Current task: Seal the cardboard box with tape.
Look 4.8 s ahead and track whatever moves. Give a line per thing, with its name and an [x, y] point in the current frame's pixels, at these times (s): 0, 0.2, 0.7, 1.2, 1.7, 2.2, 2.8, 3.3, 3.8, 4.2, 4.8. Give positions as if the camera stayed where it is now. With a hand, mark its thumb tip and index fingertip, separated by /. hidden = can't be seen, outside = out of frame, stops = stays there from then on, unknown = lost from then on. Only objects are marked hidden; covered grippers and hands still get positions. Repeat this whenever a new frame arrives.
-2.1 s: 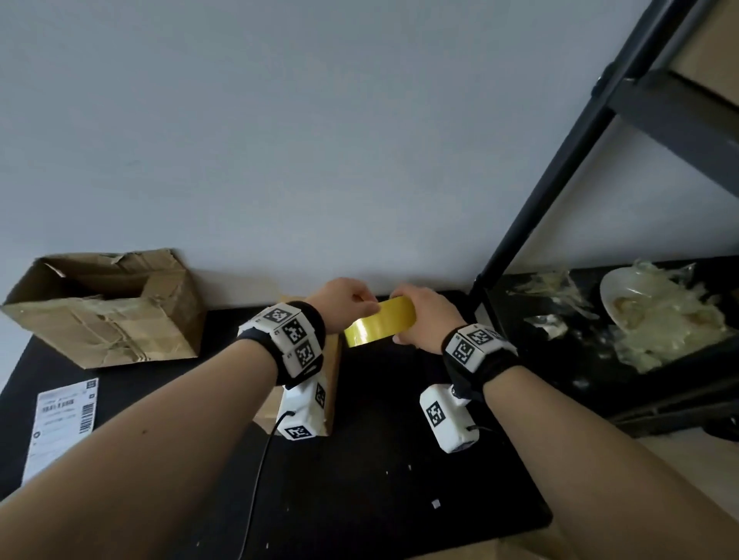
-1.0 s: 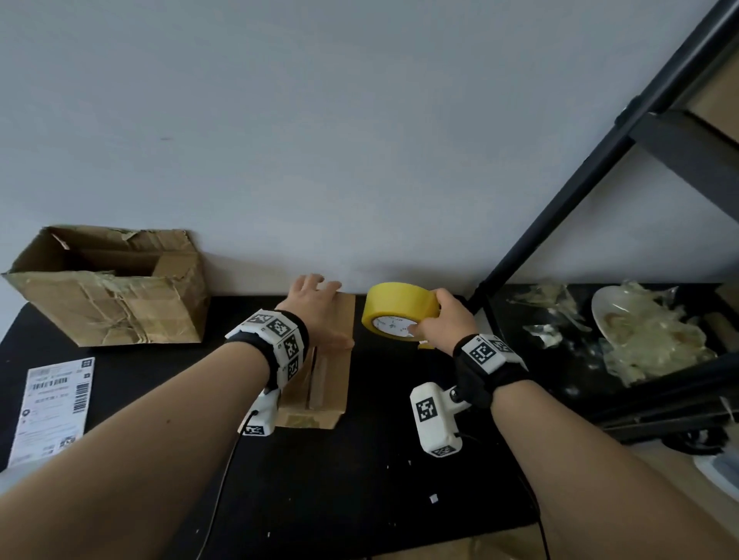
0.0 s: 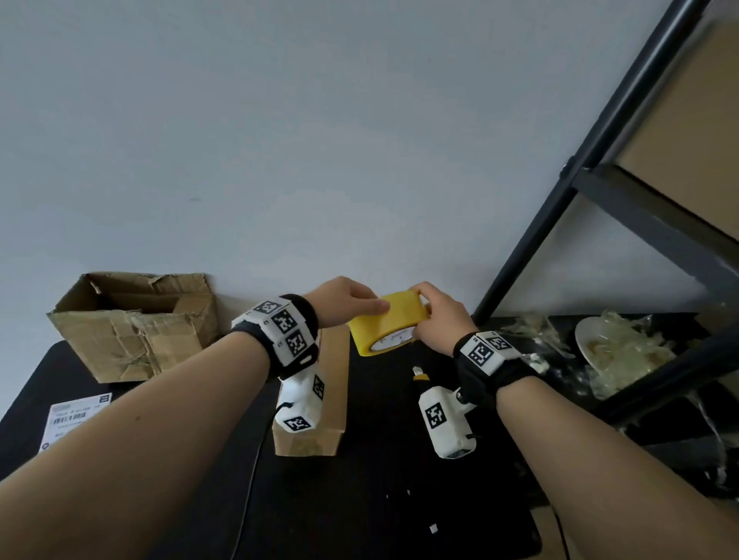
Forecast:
yellow packing tape roll: [387, 323] [381, 316] [366, 298] [363, 300] [368, 302] [372, 291] [368, 280] [367, 291] [367, 290] [360, 287] [339, 284]
left hand: [389, 304]/[383, 314] [376, 296]/[377, 299] [379, 296]/[369, 292] [367, 273]/[364, 289] [355, 284]/[371, 283] [359, 264]/[371, 271] [344, 291]/[348, 255] [336, 280]/[365, 255] [339, 275]/[369, 253] [327, 268]/[368, 243] [323, 249]/[350, 239]
right hand: [421, 327]/[405, 296] [412, 324]/[399, 286] [390, 307]/[383, 270] [395, 308]/[382, 269] [399, 310]/[389, 273] [405, 298]/[392, 265] [387, 300]/[387, 274] [375, 264]/[379, 272] [367, 263]/[375, 270] [379, 267]/[374, 266] [348, 240]/[355, 240]

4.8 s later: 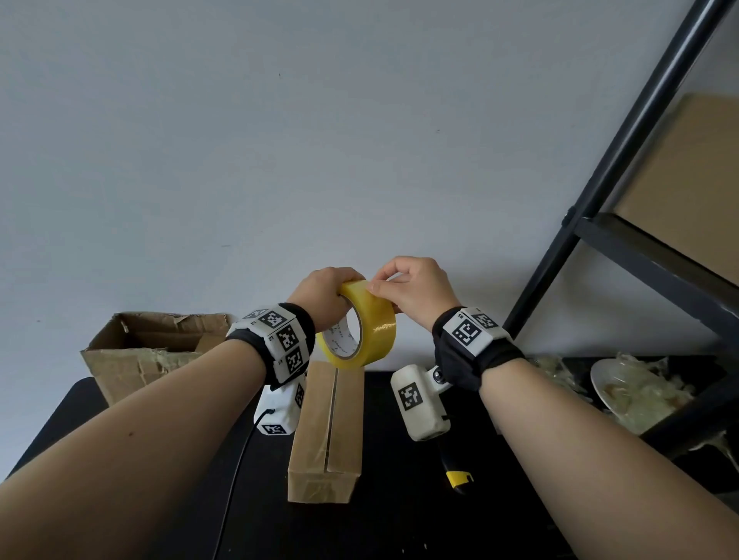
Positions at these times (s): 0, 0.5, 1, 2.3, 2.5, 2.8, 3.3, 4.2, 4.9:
yellow packing tape roll: [357, 326] [353, 329] [351, 333] [347, 322] [347, 327] [351, 327] [337, 324] [329, 326] [335, 320]
left hand: [342, 293]/[367, 283] [337, 296]/[363, 288] [333, 299]/[364, 292] [328, 292]/[352, 281] [330, 294]/[355, 285] [334, 296]/[359, 286] [319, 287]/[346, 278] [314, 288]/[328, 283] [324, 284]/[334, 283]
right hand: [366, 284]/[373, 285] [363, 286]/[368, 288] [366, 286]/[374, 296] [356, 283]/[356, 285] [354, 284]/[361, 292] [356, 283]/[374, 294] [374, 287]/[356, 284] [360, 310]/[365, 313] [331, 294]/[329, 281]

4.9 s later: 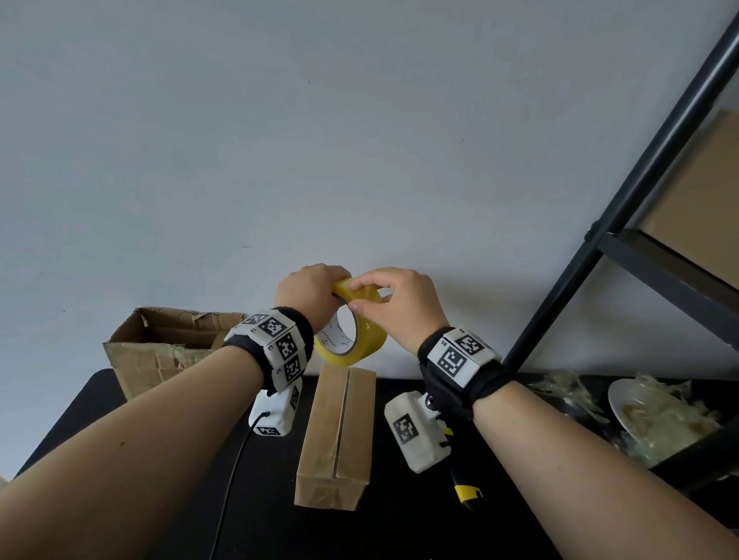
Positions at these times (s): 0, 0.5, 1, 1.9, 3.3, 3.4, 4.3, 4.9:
yellow packing tape roll: [352, 326] [358, 325] [362, 329] [329, 327] [341, 324] stops
left hand: [342, 289]/[352, 289] [348, 293]/[367, 284] [353, 298]/[371, 293] [333, 307]/[331, 282] [335, 303]/[352, 282] [339, 304]/[350, 283] [338, 299]/[348, 280] [342, 297]/[354, 279]
right hand: [349, 300]/[348, 286] [349, 298]/[354, 296] [352, 296]/[352, 294] [371, 305]/[371, 318] [368, 323]/[368, 334] [370, 319]/[370, 334] [372, 318]/[370, 324] [373, 320]/[373, 330]

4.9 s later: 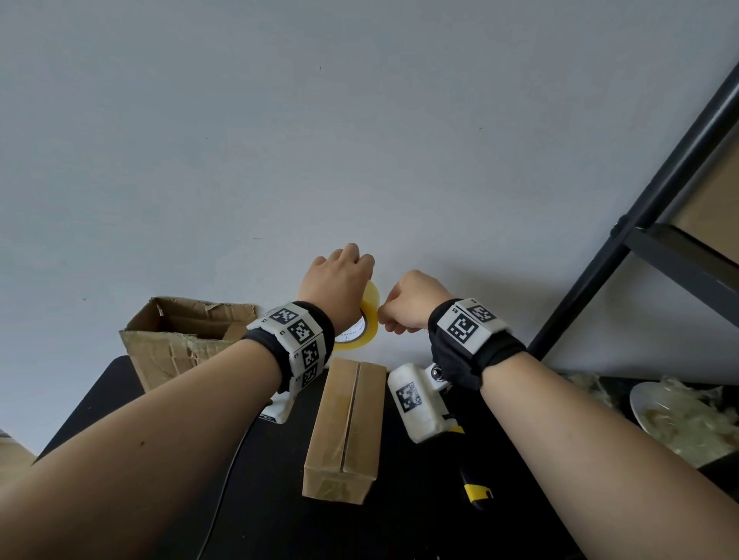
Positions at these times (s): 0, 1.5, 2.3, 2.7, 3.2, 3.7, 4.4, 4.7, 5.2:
yellow packing tape roll: [354, 318] [349, 324] [361, 315] [362, 306] [364, 300] [384, 340] [387, 342] [365, 344] [362, 358]
left hand: [353, 291]/[365, 272] [352, 298]/[346, 276] [376, 292]/[353, 273] [367, 289]/[349, 269] [363, 289]/[340, 264] [362, 340]/[367, 313] [355, 339]/[353, 307] [357, 306]/[336, 322] [343, 323]/[328, 338]
right hand: [383, 315]/[383, 325] [386, 293]/[390, 303] [393, 272]/[397, 282] [414, 267]/[414, 275] [434, 258]/[427, 260] [394, 248]/[393, 274] [381, 355]/[393, 330] [367, 368]/[369, 334] [359, 381]/[368, 347]

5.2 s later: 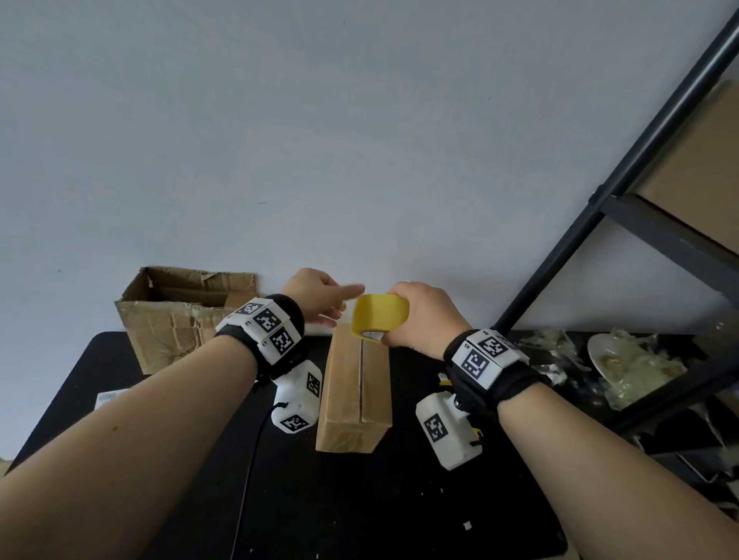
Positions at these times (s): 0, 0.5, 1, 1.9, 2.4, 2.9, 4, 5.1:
yellow packing tape roll: [380, 316] [386, 331] [402, 377] [435, 407] [450, 423] [454, 417] [427, 380] [432, 369]
left hand: [358, 285]/[345, 300] [344, 304]/[334, 310] [342, 344]/[335, 348] [330, 366]/[322, 369] [303, 393]/[296, 393] [302, 377]/[284, 382] [404, 348]/[389, 340] [373, 319]/[359, 329]
right hand: [380, 337]/[384, 306] [380, 347]/[387, 315] [373, 384]/[397, 356] [387, 367]/[436, 381] [408, 389]/[449, 404] [403, 385]/[453, 392] [404, 319]/[426, 353] [402, 322]/[440, 346]

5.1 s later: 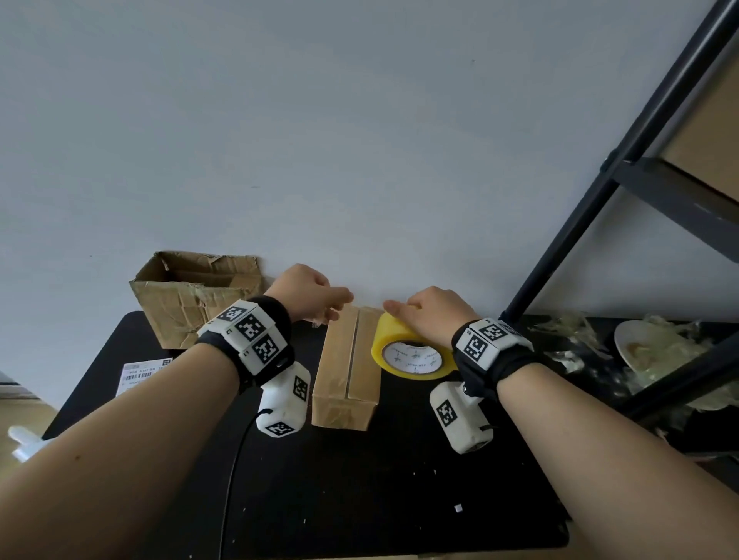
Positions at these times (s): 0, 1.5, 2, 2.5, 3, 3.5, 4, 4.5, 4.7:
yellow packing tape roll: [412, 348] [418, 420] [410, 415] [406, 417] stops
left hand: [352, 297]/[336, 306] [295, 369]/[270, 367] [293, 371]/[269, 369] [292, 371]/[266, 369] [294, 369]/[270, 368] [293, 376]/[270, 376] [312, 389]/[292, 397] [304, 396]/[299, 402] [306, 398]/[296, 400]
right hand: [383, 301]/[422, 325] [370, 385]/[412, 391] [366, 383]/[407, 381] [363, 385]/[403, 381] [366, 383]/[406, 380] [362, 388]/[403, 382] [362, 387]/[403, 383] [362, 388]/[401, 376] [360, 389]/[399, 378]

